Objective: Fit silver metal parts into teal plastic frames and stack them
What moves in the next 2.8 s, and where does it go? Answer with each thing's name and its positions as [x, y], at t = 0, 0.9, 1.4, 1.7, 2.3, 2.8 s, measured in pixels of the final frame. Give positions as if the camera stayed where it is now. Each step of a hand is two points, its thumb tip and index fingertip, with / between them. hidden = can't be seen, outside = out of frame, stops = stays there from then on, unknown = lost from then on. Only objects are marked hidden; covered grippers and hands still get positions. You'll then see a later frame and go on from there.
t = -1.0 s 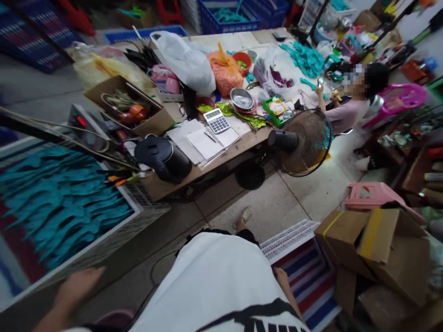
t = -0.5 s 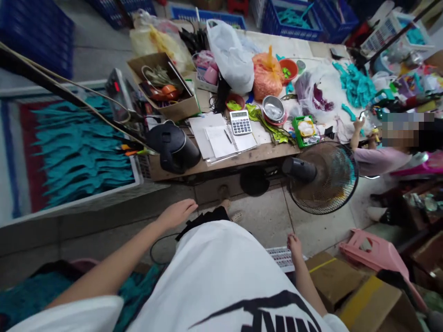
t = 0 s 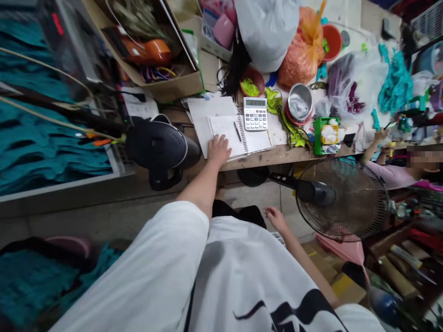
dark ballpoint pen: [237, 131] [231, 129] [258, 137] [250, 133] [249, 133] [266, 129]
left hand: [230, 150]/[229, 141] [225, 158]/[221, 148] [225, 161]/[221, 152] stops

